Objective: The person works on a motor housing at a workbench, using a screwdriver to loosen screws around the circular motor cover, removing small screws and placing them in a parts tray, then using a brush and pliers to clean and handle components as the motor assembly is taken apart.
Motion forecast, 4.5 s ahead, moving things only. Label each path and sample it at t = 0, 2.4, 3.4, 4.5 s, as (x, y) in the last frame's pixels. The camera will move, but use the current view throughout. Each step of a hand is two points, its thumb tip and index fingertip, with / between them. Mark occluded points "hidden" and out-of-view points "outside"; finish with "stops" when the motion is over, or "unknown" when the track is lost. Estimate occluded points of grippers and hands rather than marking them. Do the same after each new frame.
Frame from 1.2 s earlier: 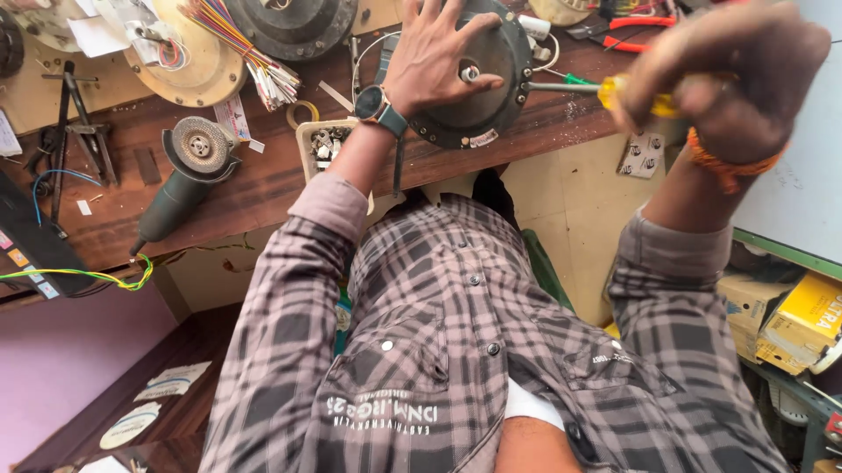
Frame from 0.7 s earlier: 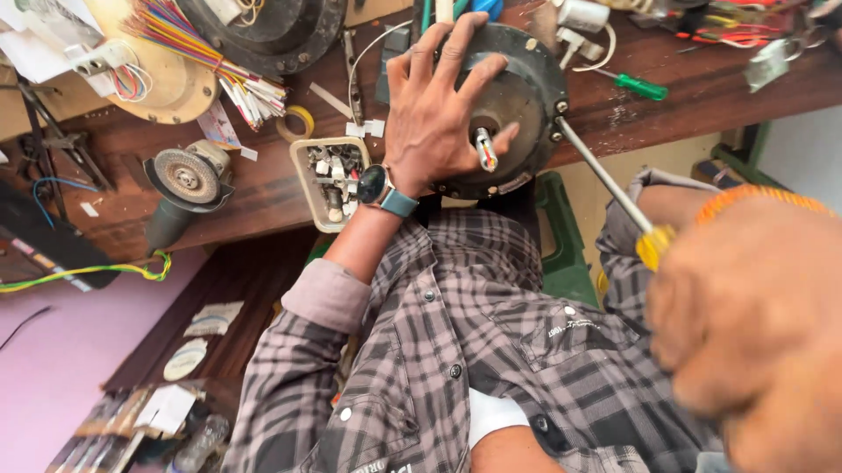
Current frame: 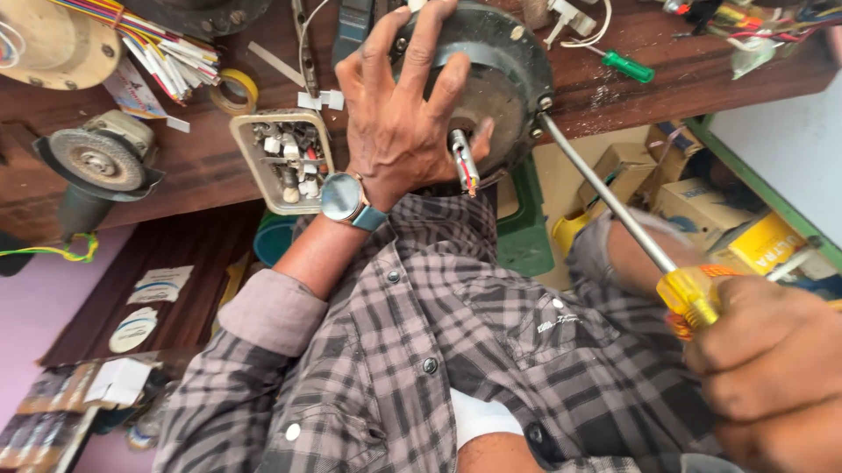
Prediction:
large yellow-handled screwdriver: (664, 267) (738, 94) (674, 157) (669, 237)
round dark motor housing with shaft: (467, 95) outside (456, 18) (475, 16)
left hand: (477, 117)/(460, 55) outside (257, 10)/outside (473, 53)/outside
right hand: (735, 410)/(725, 403) outside/(833, 145) (831, 261)/(790, 224) (819, 334)/(750, 228)

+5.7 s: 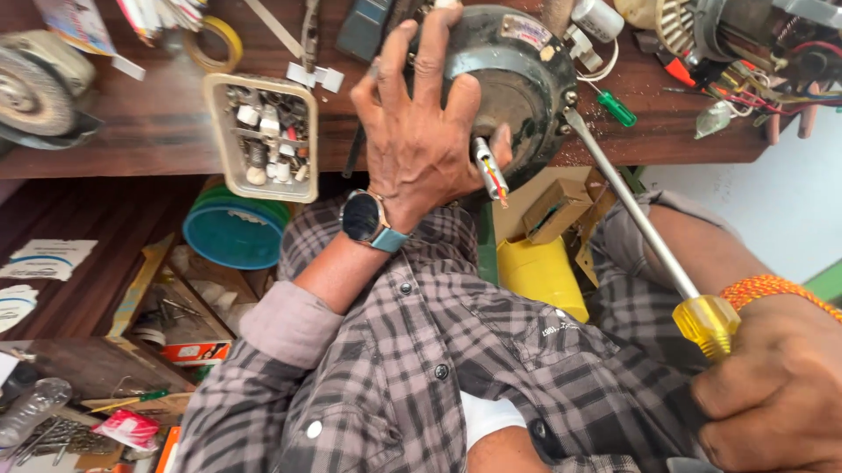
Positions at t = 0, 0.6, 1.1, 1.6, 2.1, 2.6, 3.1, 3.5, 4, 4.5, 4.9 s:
large yellow-handled screwdriver: (684, 289) (773, 150) (670, 203) (659, 214) (641, 219) (606, 309) (665, 192) (634, 232) (628, 288) (642, 403) (649, 301)
round dark motor housing with shaft: (489, 102) (500, 74) (489, 64) (478, 55) (475, 27) (473, 12) (472, 29) (472, 43) (472, 43) (471, 79) (470, 111)
left hand: (492, 120)/(457, 93) (542, 47)/(484, 4) unknown
right hand: (789, 435)/(766, 408) outside outside/(799, 261) (799, 291)/(755, 270) (774, 284)/(730, 253) (749, 320)/(684, 253) outside/(794, 182) (796, 285)/(736, 221) (767, 322)/(718, 243) (692, 455)/(667, 357) (705, 463)/(741, 422)

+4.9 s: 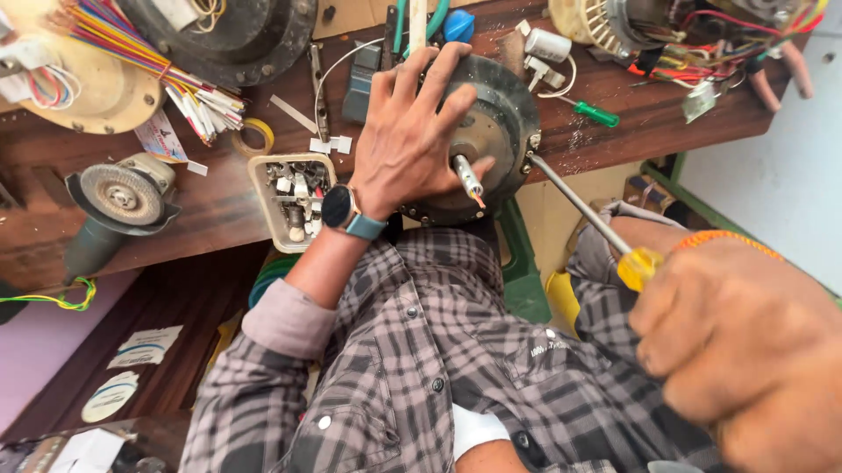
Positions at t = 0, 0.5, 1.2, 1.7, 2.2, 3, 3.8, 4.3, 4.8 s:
large yellow-handled screwdriver: (626, 254) (640, 289) (727, 216) outside outside outside stops
round dark motor housing with shaft: (460, 142) (466, 141) (448, 112) (450, 138) (454, 145) (465, 140) (465, 140) (465, 140) (460, 116)
small brown sandpaper piece: (513, 53) hidden hidden hidden hidden hidden (577, 83) (576, 101) (576, 126)
left hand: (487, 154)/(469, 87) (471, 159)/(438, 121) (491, 86)/(420, 53) (413, 97)/(419, 69) (390, 95)/(389, 66) (316, 184)/(304, 143) (369, 104)/(369, 98) (395, 86)/(378, 70) (494, 42)/outside
right hand: (749, 421)/(789, 377) (719, 440)/(731, 428) outside/(837, 239) outside outside outside (553, 37)/(561, 12) (527, 75)/(536, 48) (551, 40)/(557, 17)

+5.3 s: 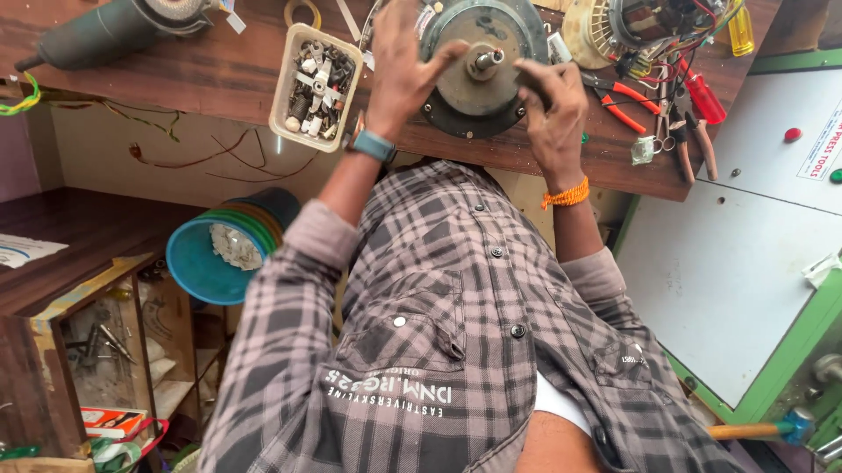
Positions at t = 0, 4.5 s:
small brown sandpaper piece: (533, 88) (605, 131)
right hand: (523, 85)/(520, 57) (587, 115)/(595, 121)

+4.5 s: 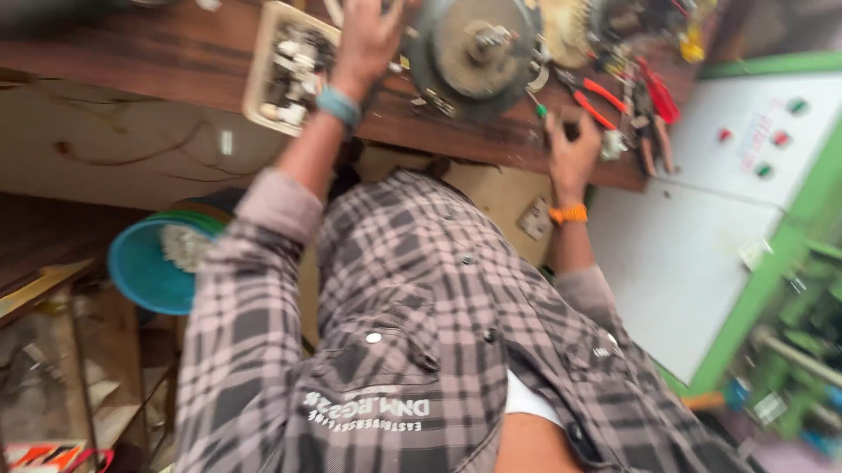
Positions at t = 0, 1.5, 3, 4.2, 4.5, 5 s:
black hacksaw blade: hidden hidden (532, 56) (544, 142) (553, 148) (575, 143)
small brown sandpaper piece: (571, 129) (462, 93) hidden hidden hidden hidden
right hand: (555, 113)/(561, 119) (543, 182)/(537, 175) (539, 50)/(528, 38) (504, 88)/(506, 67) (503, 89)/(504, 70) (508, 88)/(512, 71)

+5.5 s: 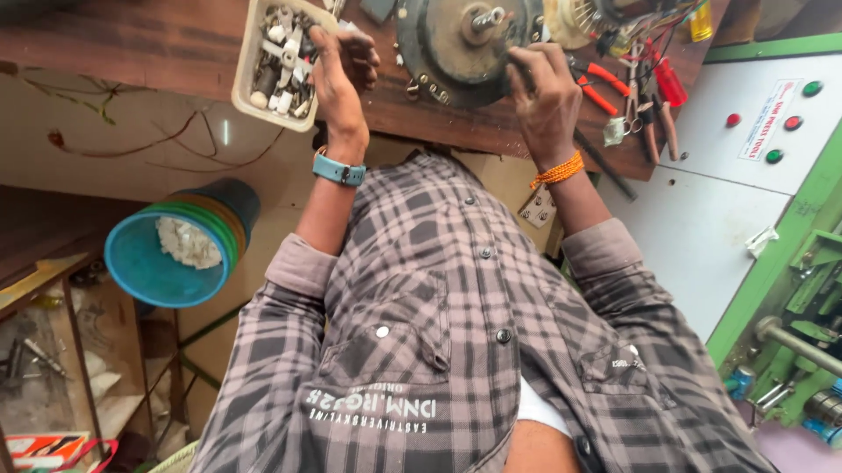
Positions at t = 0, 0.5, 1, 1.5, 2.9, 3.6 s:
black hacksaw blade: (574, 130) (582, 115) (573, 136) (585, 121) (589, 126) (570, 131)
right hand: (506, 70)/(511, 52) (522, 63)/(526, 48) (513, 73)/(522, 58) (530, 72)/(528, 54) (518, 79)/(524, 58) (513, 66)/(515, 60)

